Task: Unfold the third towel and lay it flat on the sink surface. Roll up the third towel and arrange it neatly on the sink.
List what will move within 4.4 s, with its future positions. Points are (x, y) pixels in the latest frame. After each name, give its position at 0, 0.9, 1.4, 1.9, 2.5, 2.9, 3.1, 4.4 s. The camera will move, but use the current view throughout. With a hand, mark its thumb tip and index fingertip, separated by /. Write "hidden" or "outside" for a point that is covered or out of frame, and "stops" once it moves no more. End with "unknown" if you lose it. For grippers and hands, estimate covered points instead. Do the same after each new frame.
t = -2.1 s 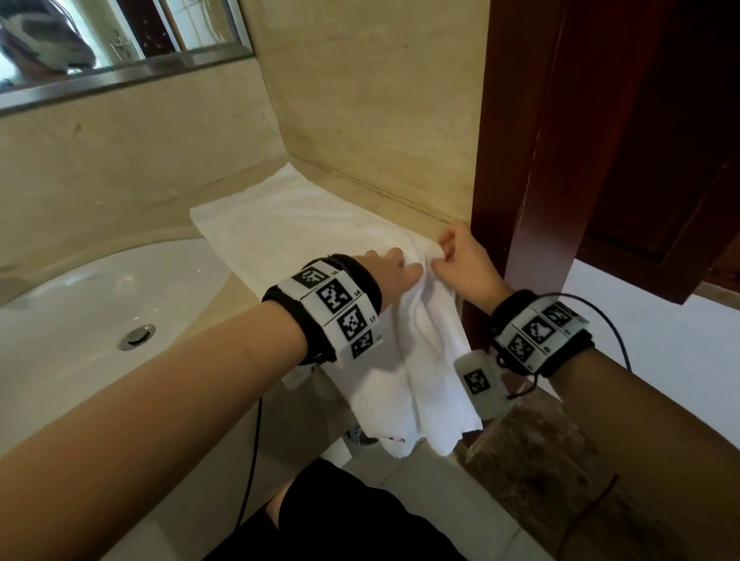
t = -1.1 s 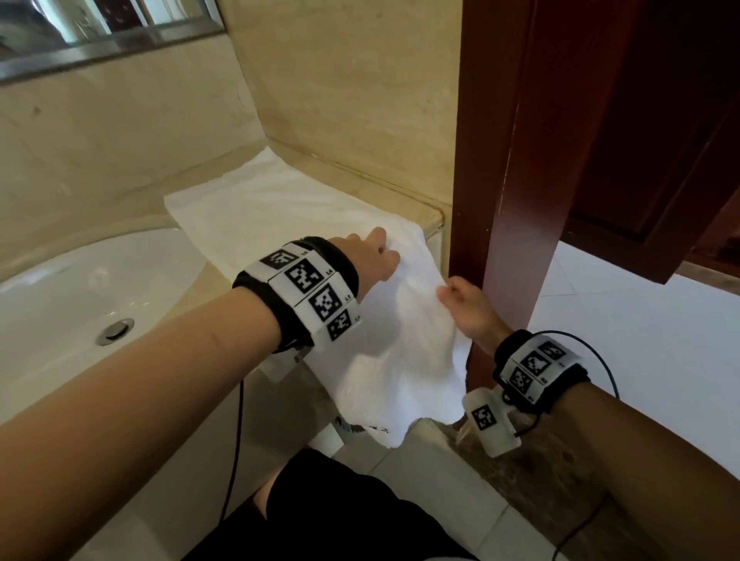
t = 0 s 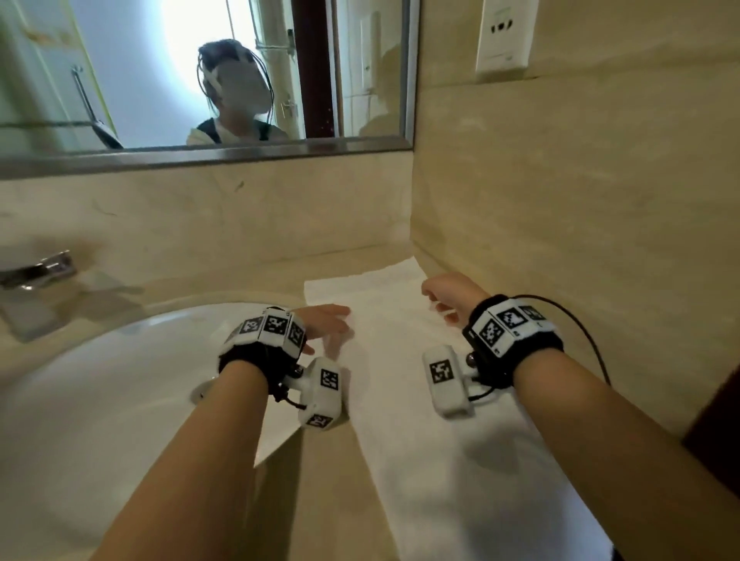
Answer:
white towel: (422, 422) (401, 378) (403, 376) (405, 374) (415, 379) (423, 370) (430, 367) (444, 372)
left hand: (349, 330)/(349, 311) (307, 291)/(314, 283) (303, 299)/(319, 296) (302, 294)/(316, 290) (319, 296)/(316, 292) (318, 298)/(315, 292) (318, 297)/(317, 291) (327, 309)/(311, 304)
right hand: (422, 291)/(426, 291) (409, 269)/(393, 267) (397, 279)/(375, 272) (396, 267)/(389, 272) (407, 276)/(398, 274) (393, 268)/(405, 270) (404, 280)/(401, 276) (411, 278)/(405, 279)

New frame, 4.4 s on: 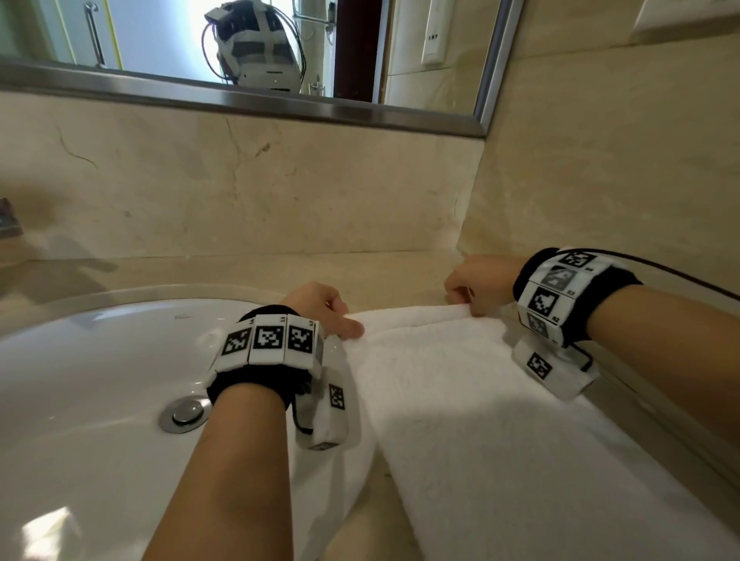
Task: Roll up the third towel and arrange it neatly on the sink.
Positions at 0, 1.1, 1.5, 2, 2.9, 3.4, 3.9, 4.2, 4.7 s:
white towel: (486, 422) (495, 447) (502, 456) (544, 483) (539, 494) (581, 538) (564, 558) (559, 541) outside
left hand: (361, 329)/(342, 321) (365, 336)/(356, 343) (371, 351)/(363, 343) (383, 363)/(381, 358) (405, 384)/(381, 373) (398, 355)/(392, 350) (386, 383)/(375, 389) (382, 386)/(377, 390) (432, 432)/(408, 420)
right hand: (472, 301)/(468, 303) (483, 309)/(480, 316) (490, 322)/(478, 321) (492, 331)/(508, 340) (504, 349)/(494, 344) (525, 355)/(523, 362) (521, 358)/(498, 355) (514, 360)/(490, 357) (532, 368)/(531, 373)

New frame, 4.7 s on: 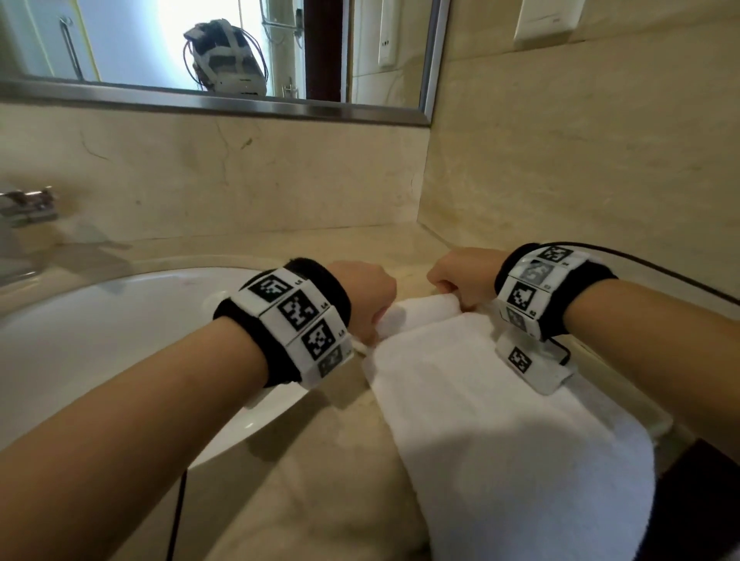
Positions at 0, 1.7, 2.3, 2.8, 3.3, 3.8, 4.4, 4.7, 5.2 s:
white towel: (491, 416) (462, 430) (452, 424) (459, 428) (484, 441) (487, 427) (480, 421) (487, 409) (486, 418)
left hand: (382, 328)/(365, 321) (363, 307)/(353, 309) (355, 326)/(367, 299) (365, 334)/(354, 322) (373, 315)/(346, 318) (360, 324)/(364, 317) (367, 315)/(362, 301) (404, 287)/(387, 284) (389, 295)/(389, 294)
right hand: (459, 292)/(453, 290) (491, 296)/(495, 285) (483, 278)/(477, 282) (492, 283)/(483, 279) (450, 307)/(434, 307) (453, 321)/(439, 307) (496, 296)/(484, 297) (499, 285)/(498, 285) (517, 288)/(505, 300)

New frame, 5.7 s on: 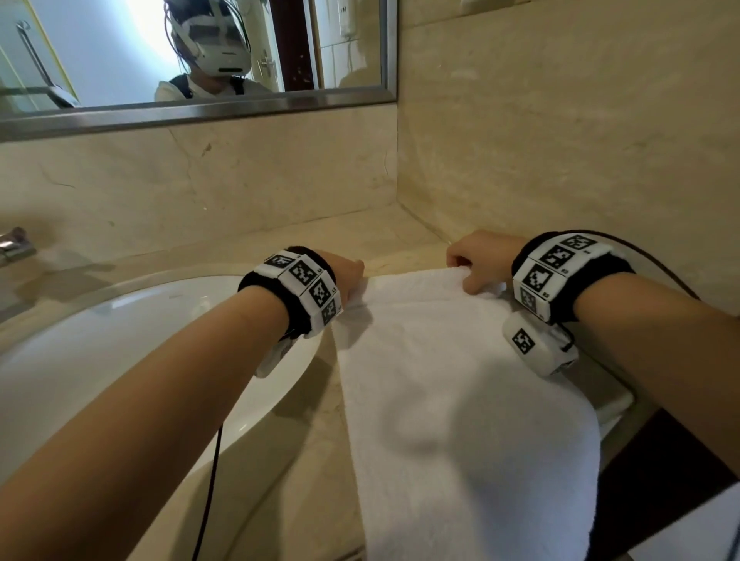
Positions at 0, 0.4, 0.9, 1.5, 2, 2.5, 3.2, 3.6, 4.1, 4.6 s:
white towel: (457, 393) (458, 411) (459, 424) (452, 420) (447, 420) (439, 419) (448, 422) (457, 434) (466, 450) (466, 452)
left hand: (348, 285)/(343, 288) (362, 311)/(363, 290) (356, 304)/(356, 312) (358, 320)/(375, 300) (335, 312)/(354, 303) (319, 316)/(324, 313) (349, 316)/(345, 318) (356, 341)/(349, 328) (368, 339)/(344, 343) (369, 354)/(360, 344)
right hand: (465, 283)/(456, 273) (471, 280)/(470, 282) (482, 287)/(474, 303) (503, 294)/(509, 303) (479, 283)/(487, 303) (491, 282)/(504, 284) (510, 290)/(510, 289) (493, 296)/(468, 292) (494, 322)/(478, 313) (523, 311)/(501, 324)

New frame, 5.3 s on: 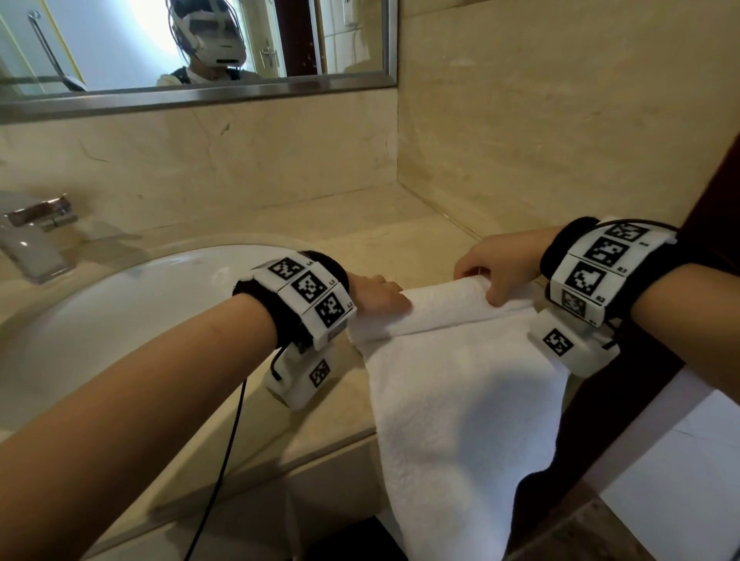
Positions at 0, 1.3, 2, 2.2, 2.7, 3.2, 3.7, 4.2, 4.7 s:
white towel: (457, 382) (410, 324) (411, 326) (414, 327) (414, 331) (421, 336) (427, 343) (433, 350) (433, 356)
left hand: (401, 306)/(394, 296) (336, 255)/(337, 241) (323, 283)/(325, 273) (319, 286)/(317, 277) (308, 269)/(320, 271) (333, 291)/(327, 283) (375, 291)/(360, 260) (386, 292)/(398, 245) (373, 297)/(402, 248)
right hand: (486, 300)/(461, 292) (396, 249)/(386, 229) (408, 262)/(374, 236) (415, 266)/(374, 236) (406, 260)/(384, 246) (410, 267)/(390, 247) (442, 277)/(415, 254) (504, 227)/(480, 229) (481, 259)/(488, 270)

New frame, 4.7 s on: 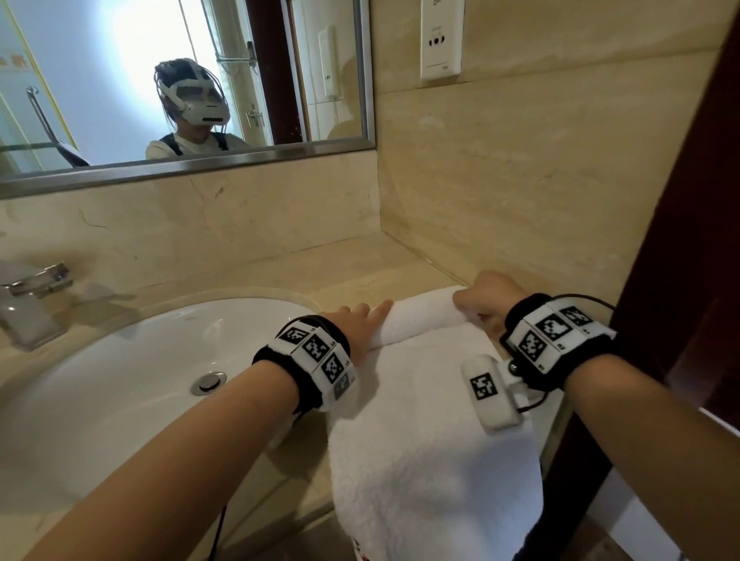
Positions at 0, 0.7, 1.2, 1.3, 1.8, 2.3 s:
white towel: (428, 399) (406, 398) (424, 398) stops
right hand: (464, 303)/(472, 313) (470, 305)/(463, 314) (467, 303)/(472, 310) (462, 313)/(475, 321) (462, 322)/(465, 320) (486, 318)/(480, 327)

